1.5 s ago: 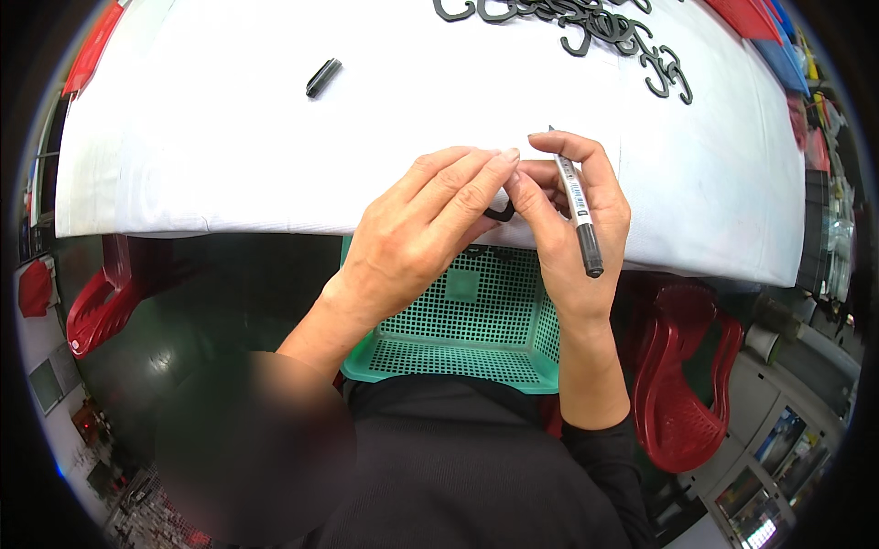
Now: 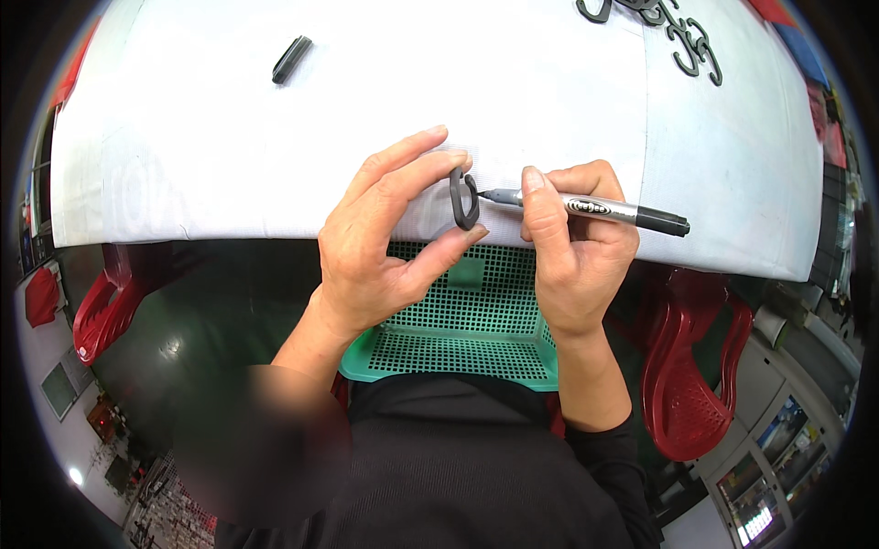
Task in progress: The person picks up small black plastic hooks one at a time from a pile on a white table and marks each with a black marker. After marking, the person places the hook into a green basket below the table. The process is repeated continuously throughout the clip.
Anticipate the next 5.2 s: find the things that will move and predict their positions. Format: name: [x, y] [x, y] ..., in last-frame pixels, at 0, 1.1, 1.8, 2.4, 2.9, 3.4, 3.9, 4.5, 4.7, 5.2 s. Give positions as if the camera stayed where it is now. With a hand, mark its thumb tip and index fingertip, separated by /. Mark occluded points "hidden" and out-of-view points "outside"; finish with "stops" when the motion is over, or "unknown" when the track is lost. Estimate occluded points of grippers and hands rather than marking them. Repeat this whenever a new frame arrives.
black and silver marker: [588, 209] [604, 236] [583, 231] [564, 230] [563, 230] [631, 285] [673, 316] [635, 289] [606, 266] [636, 239]
black plastic hook: [463, 199] [442, 233] [442, 227] [440, 231] [440, 232] [421, 169] [407, 157] stops
left hand: [454, 221]/[447, 152] [438, 194]/[465, 138] [455, 189]/[479, 144] [451, 190]/[472, 140] [451, 192]/[472, 143] [408, 146]/[467, 85] [493, 269]/[496, 248] [512, 237]/[520, 221] [508, 276]/[526, 256] [515, 302]/[517, 193]
right hand: [525, 179]/[537, 202] [553, 203]/[563, 214] [520, 201]/[533, 221] [501, 205]/[515, 225] [502, 205]/[516, 224] [613, 261]/[617, 222] [662, 283]/[678, 277] [620, 256]/[624, 250] [572, 246]/[581, 232] [557, 211]/[585, 184]

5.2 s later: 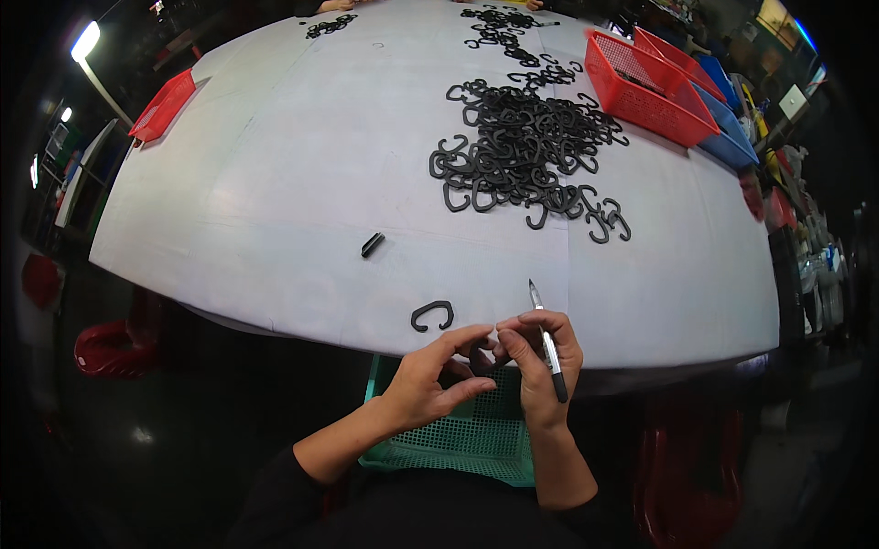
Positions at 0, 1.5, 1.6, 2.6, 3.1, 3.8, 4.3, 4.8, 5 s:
black and silver marker: [548, 342] [550, 345] [549, 346] [546, 341] [572, 344] [548, 347] [553, 346] [578, 339] [577, 341]
black plastic hook: [481, 360] [483, 345] [484, 346] [486, 338] [484, 338] [483, 340] [482, 342] [428, 299] [428, 299]
left hand: [490, 387]/[487, 327] [483, 367]/[483, 325] [483, 366]/[483, 324] [486, 357]/[481, 315] [466, 340]/[480, 318] unknown
right hand: [506, 334]/[519, 320] [519, 325]/[528, 342] [519, 326]/[527, 343] [514, 321]/[526, 338] [544, 322]/[555, 340] [512, 331]/[525, 347] [521, 327]/[532, 346] [575, 321]/[574, 335] [570, 323]/[571, 335]

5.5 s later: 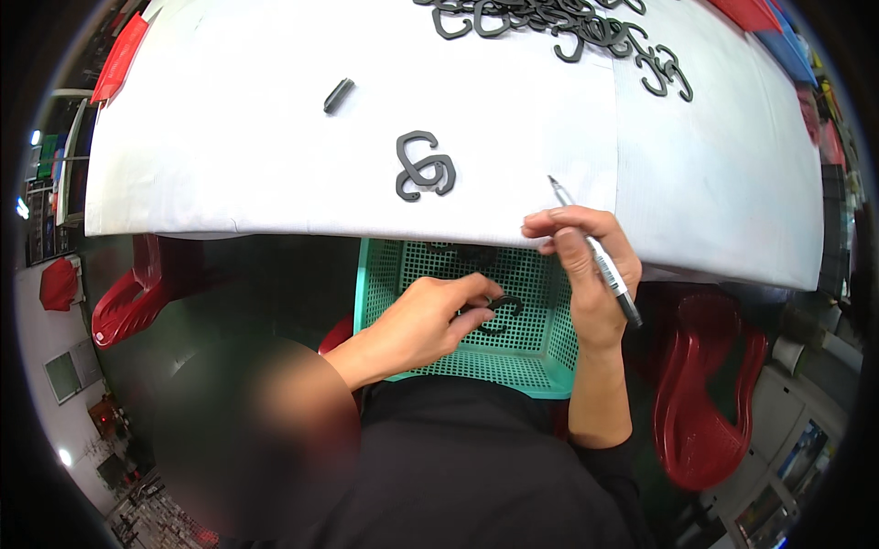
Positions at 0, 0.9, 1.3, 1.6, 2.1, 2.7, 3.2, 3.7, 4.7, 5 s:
black and silver marker: [596, 250] [585, 209] [601, 225] [582, 233] [574, 231] [587, 233] [584, 224] [581, 222] [607, 217] [606, 219]
black plastic hook: [496, 314] [510, 222] [482, 184] [484, 178] [486, 176] [485, 179] [482, 212] [485, 217] [400, 139] [400, 139]
left hand: [481, 309]/[490, 277] [480, 244]/[495, 224] [476, 185]/[475, 170] [483, 181]/[482, 171] [483, 178]/[481, 170] [481, 180]/[479, 168] [449, 203]/[477, 187] [459, 203]/[487, 186] [471, 292]/[474, 283] [483, 245]/[484, 219]
right hand: [560, 234]/[555, 213] [532, 185]/[529, 159] [563, 200]/[573, 195] [536, 203]/[550, 219] [527, 199]/[541, 213] [546, 200]/[560, 217] [537, 197]/[551, 216] [532, 197]/[548, 216] [579, 185]/[592, 203] [575, 185]/[586, 203]

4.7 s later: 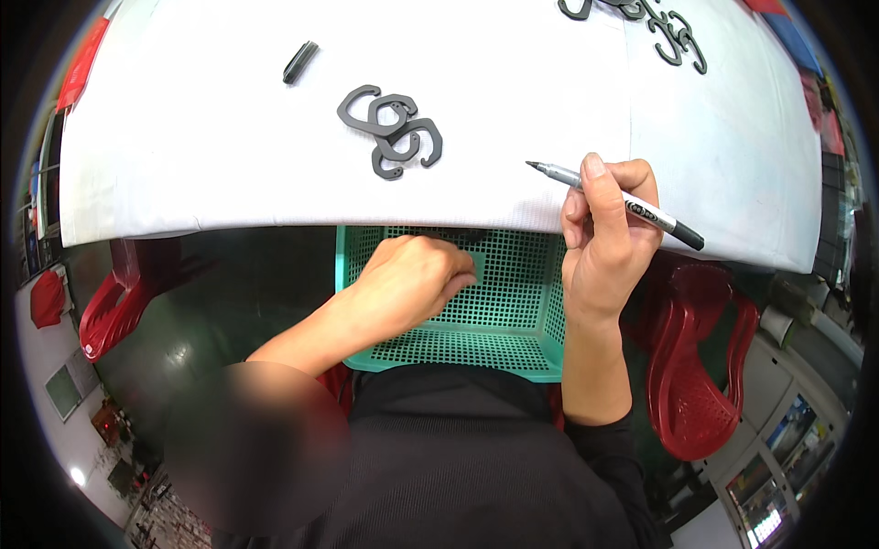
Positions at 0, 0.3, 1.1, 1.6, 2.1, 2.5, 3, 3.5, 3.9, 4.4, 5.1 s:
black and silver marker: [618, 199] [616, 201] [592, 224] [608, 202] [588, 212] [581, 206] [573, 198] [615, 202] [591, 194] [593, 178] [582, 187]
black plastic hook: hidden hidden [491, 233] [460, 171] [455, 164] [454, 160] [457, 159] [467, 182] [470, 197] [475, 183] [468, 195]
left hand: [460, 275]/[463, 264] [470, 218]/[470, 190] [444, 221]/[462, 201] [451, 211]/[461, 180] [453, 193]/[456, 172] [452, 188]/[456, 170] [456, 189]/[458, 174] [429, 184]/[452, 164] [413, 195]/[456, 175] [420, 179]/[461, 159] [423, 179]/[475, 142]
right hand: [587, 160]/[600, 182] [582, 160]/[593, 181] [516, 227]/[534, 193] [560, 156]/[546, 133] [532, 174]/[548, 196] unknown

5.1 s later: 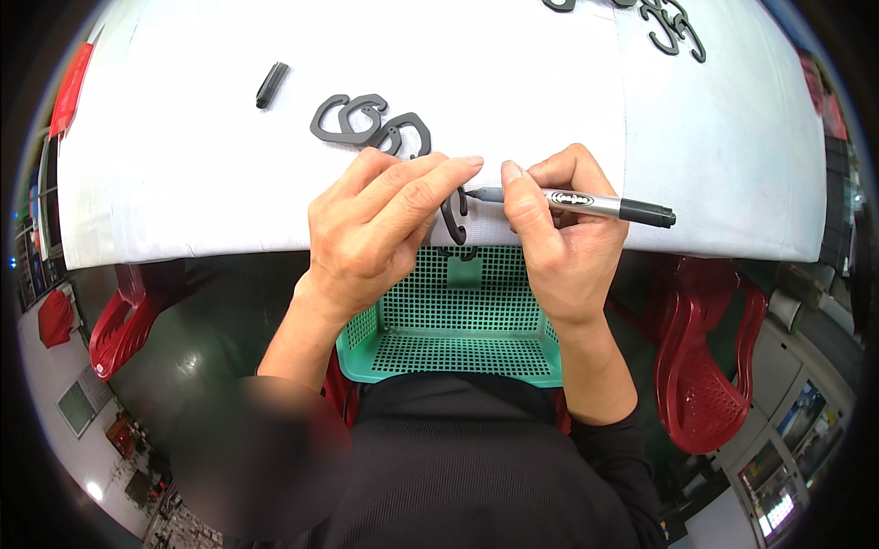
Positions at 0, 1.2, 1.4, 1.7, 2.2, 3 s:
black and silver marker: [573, 202] [615, 199] [618, 199] [612, 206] [608, 208] [566, 300]
black plastic hook: [453, 214] [340, 117] stops
left hand: [407, 197]/[457, 159] [448, 280]/[455, 257] [450, 262]/[454, 235] [447, 240]/[461, 216] [452, 257]/[456, 244] [480, 254]/[490, 214]
right hand: [504, 172]/[528, 203] [595, 156]/[596, 174] [599, 158]/[597, 174] [581, 170]/[586, 174] [577, 175]/[579, 172] [488, 275]/[524, 252]

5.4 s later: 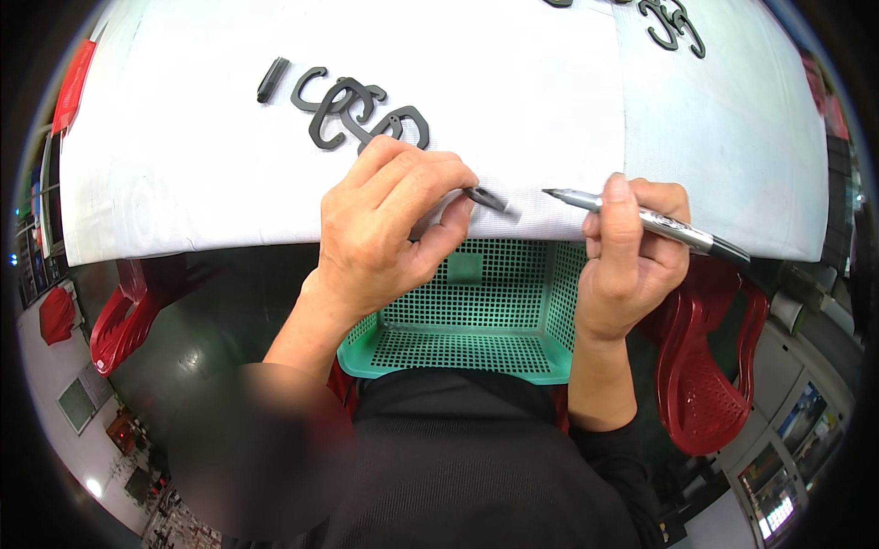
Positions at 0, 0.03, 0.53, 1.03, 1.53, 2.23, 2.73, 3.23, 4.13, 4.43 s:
black and silver marker: [648, 221] [654, 223] [598, 214] [593, 215] [610, 214] [627, 216] [627, 211] [618, 262] [596, 217] [577, 215]
black plastic hook: [485, 199] [492, 192] [490, 169] [495, 170] [435, 126] stops
black plastic hook: hidden hidden hidden hidden hidden hidden hidden [507, 331] [511, 210] [499, 214]
left hand: [452, 194]/[465, 175] [451, 195]/[463, 177] [464, 193]/[457, 187] [467, 194]/[457, 188] [410, 142]/[399, 125] [471, 226]/[482, 197] [468, 225]/[473, 198] [489, 348]/[487, 333] [516, 270]/[496, 179] [509, 265]/[488, 180]
right hand: [601, 181]/[612, 203] [608, 182]/[619, 204] [539, 181]/[553, 196] [531, 180]/[546, 195] [559, 177]/[571, 196] [601, 180]/[603, 195] [598, 180]/[600, 191] [567, 234]/[568, 204] [536, 211]/[546, 163] [531, 207]/[526, 160]

